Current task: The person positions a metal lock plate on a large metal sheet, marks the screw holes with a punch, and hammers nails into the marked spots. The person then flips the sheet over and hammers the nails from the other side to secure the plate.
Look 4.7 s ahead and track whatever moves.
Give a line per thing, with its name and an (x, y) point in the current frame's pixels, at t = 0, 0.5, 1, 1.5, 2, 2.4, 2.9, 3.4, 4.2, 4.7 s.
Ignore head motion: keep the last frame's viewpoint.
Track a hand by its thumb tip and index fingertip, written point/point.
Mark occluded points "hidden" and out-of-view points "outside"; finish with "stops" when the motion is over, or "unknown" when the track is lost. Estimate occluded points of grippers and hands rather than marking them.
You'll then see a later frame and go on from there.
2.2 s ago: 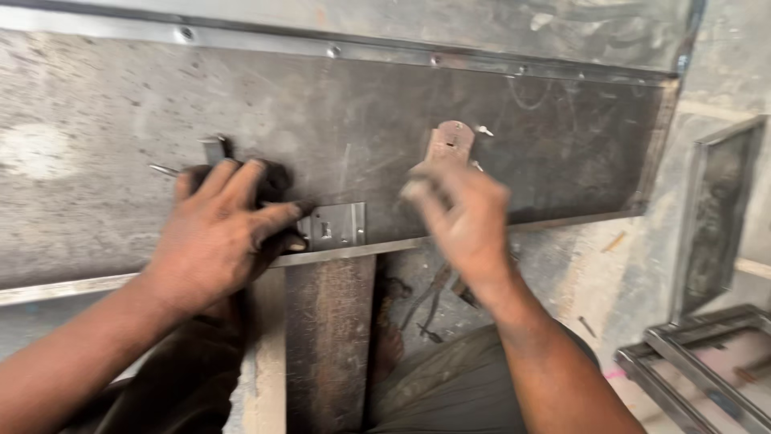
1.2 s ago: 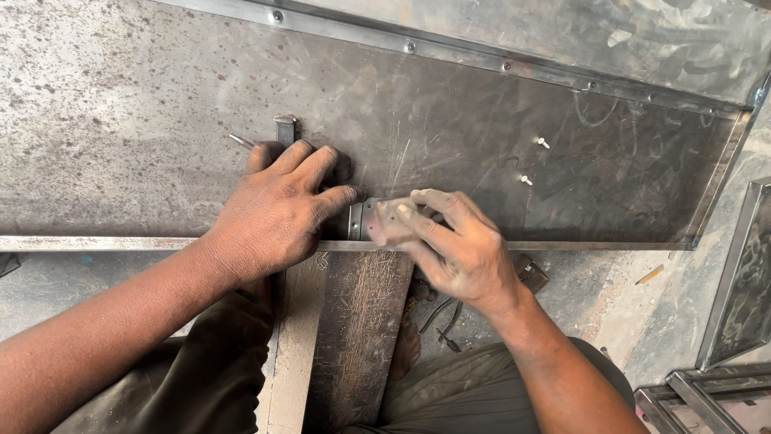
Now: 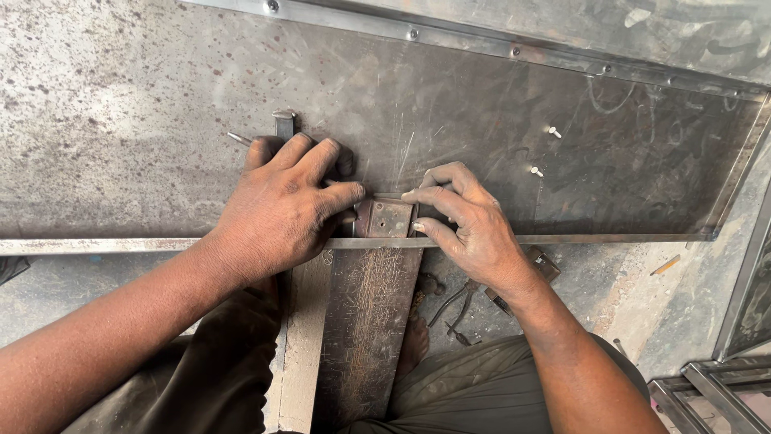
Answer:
steel punch: (240, 139) (240, 139) (236, 139) (235, 136) (234, 135) (235, 137) (236, 137) (236, 135) (234, 135) (234, 123)
left hand: (331, 221)/(354, 192) (334, 225)/(358, 200) (328, 224)/(358, 194) (334, 223)/(356, 191) (333, 214)/(349, 188) (328, 227)/(355, 190) (328, 224)/(357, 195) (335, 227)/(356, 194) (335, 232)/(357, 195) (343, 210)/(360, 182)
right hand: (418, 229)/(408, 198) (417, 225)/(406, 198) (418, 225)/(408, 187) (415, 222)/(408, 188) (414, 221)/(410, 191) (415, 221)/(413, 192) (415, 221)/(407, 194) (414, 219)/(406, 194) (411, 223)/(407, 191) (418, 208)/(405, 182)

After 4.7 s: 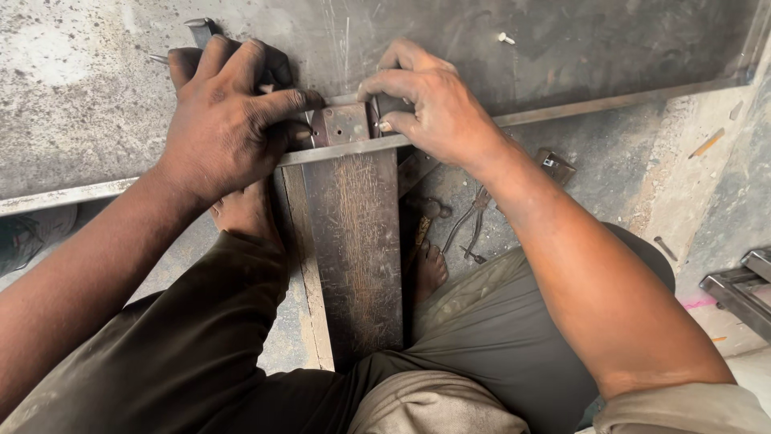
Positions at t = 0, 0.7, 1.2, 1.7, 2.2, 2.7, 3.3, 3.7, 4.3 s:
rusty reddish lock body: (342, 125) (343, 119) (346, 126) (347, 127) (350, 131) (352, 135) stops
grey slotted lock plate: (342, 101) (344, 97) (349, 104) (350, 105) (353, 108) (353, 111) (357, 114) (356, 115) (326, 147)
steel punch: (160, 59) (160, 53) (169, 65) (173, 71) (177, 73) (181, 81) outside outside outside
left hand: (306, 138)/(315, 103) (303, 132)/(302, 105) (299, 145)/(313, 110) (302, 144)/(310, 108) (297, 146)/(310, 115) (294, 151)/(316, 110) (342, 83)/(321, 65) (331, 64)/(329, 68) (360, 81)/(348, 68)
right hand: (386, 121)/(363, 93) (381, 118)/(363, 92) (383, 125)/(365, 96) (389, 126)/(375, 94) (395, 122)/(378, 100) (394, 127)/(378, 105) (398, 127)/(381, 102) (398, 126)/(382, 99) (384, 137)/(379, 107)

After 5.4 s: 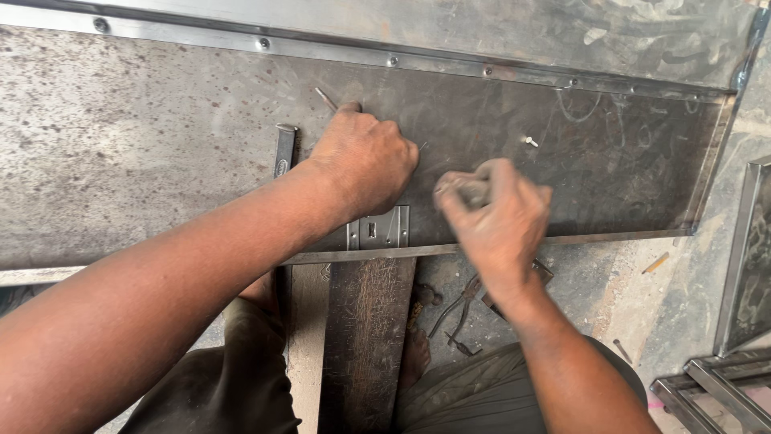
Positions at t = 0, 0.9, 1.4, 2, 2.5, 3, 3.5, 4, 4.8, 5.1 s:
steel punch: (328, 100) (316, 103) (310, 120) (285, 132) stops
left hand: (389, 173)/(379, 173) (377, 177)/(366, 176) (374, 185)/(373, 187) (347, 239)/(369, 205) (345, 236)/(373, 204) (343, 238)/(375, 205) (346, 232)/(369, 207) (339, 233)/(375, 207) (346, 238)/(372, 206) (344, 242)/(372, 206)
right hand: (443, 179)/(469, 178) (411, 232)/(408, 208) stops

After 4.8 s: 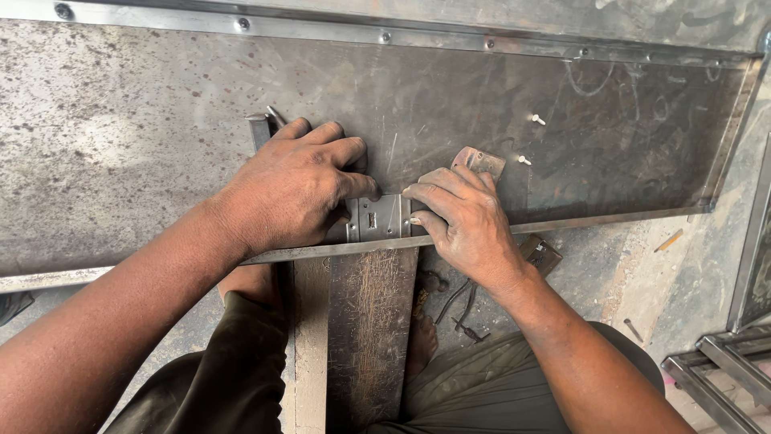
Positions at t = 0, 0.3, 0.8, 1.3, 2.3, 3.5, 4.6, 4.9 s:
grey slotted lock plate: (379, 218) (380, 217) (381, 216) (383, 201) stops
steel punch: (277, 117) (280, 116) (281, 113) (351, 184) (449, 283) hidden (542, 289) (542, 289)
left hand: (344, 223)/(369, 189) (342, 227)/(369, 189) (326, 210)/(367, 176) (394, 199)/(432, 195) (368, 290)/(370, 226) (348, 266)/(361, 218) (370, 258)/(355, 213) (371, 261)/(357, 220)
right hand: (414, 219)/(409, 194) (414, 219)/(408, 194) (421, 218)/(411, 190) (421, 224)/(442, 166) (464, 303)/(474, 297) (524, 280)/(512, 273) (464, 234)/(474, 226) (512, 259)/(498, 242)

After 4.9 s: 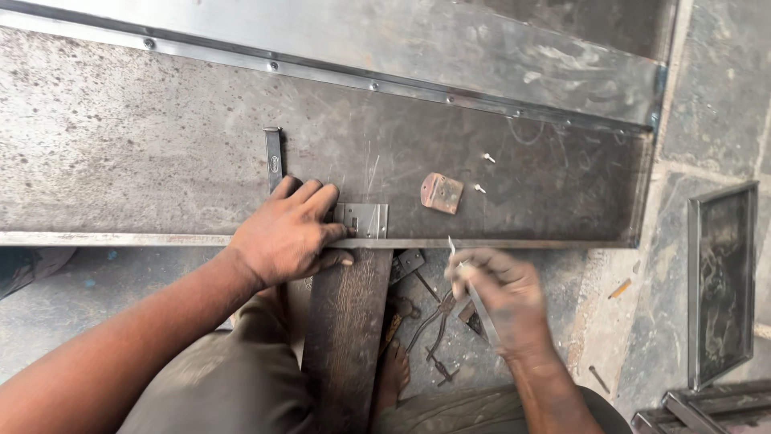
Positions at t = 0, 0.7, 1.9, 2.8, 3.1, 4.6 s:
thin metal scriber: (464, 275) (414, 230) (394, 252) (397, 215) (391, 211) (383, 203)
left hand: (348, 267)/(339, 235) (327, 246)/(344, 231) (327, 242)/(342, 230) (329, 239)/(344, 229) stops
right hand: (465, 270)/(453, 255) (388, 230)/(386, 225) (385, 234)/(373, 222) (375, 211)/(371, 202) (369, 207)/(368, 202) (364, 205)/(367, 202)

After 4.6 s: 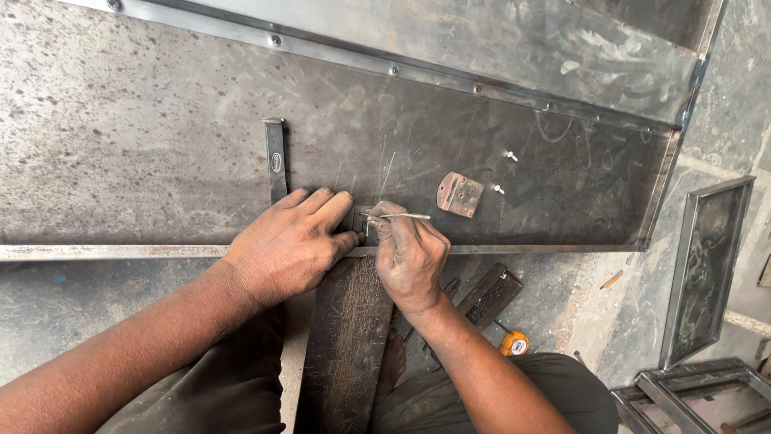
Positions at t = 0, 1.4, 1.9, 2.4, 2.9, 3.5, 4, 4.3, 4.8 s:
grey slotted lock plate: (365, 225) (365, 225) (370, 227) (469, 277) (440, 325) (436, 321) (433, 318) (433, 318) hidden
thin metal scriber: (398, 216) (402, 200) (456, 224) (519, 251) (451, 311) (441, 275) (434, 248) (430, 234) (430, 234)
black-handled try square: (276, 160) (276, 160) (276, 160) (276, 160) (276, 151) (282, 358) (463, 308) (466, 289) (470, 263)
left hand: (340, 254)/(351, 237) (341, 253)/(352, 239) (333, 252)/(358, 235) (265, 150)/(242, 125) (271, 161)/(243, 110) (304, 432)/(293, 321) outside/(380, 423) (365, 402)/(353, 369) (385, 367)/(367, 357)
right hand: (376, 216)/(380, 214) (384, 212)/(380, 202) (385, 235)/(387, 221) (492, 293)/(489, 278) (462, 334)/(457, 307) outside/(414, 354) (454, 331)/(465, 313) (482, 290)/(475, 287) (432, 261)/(428, 253)

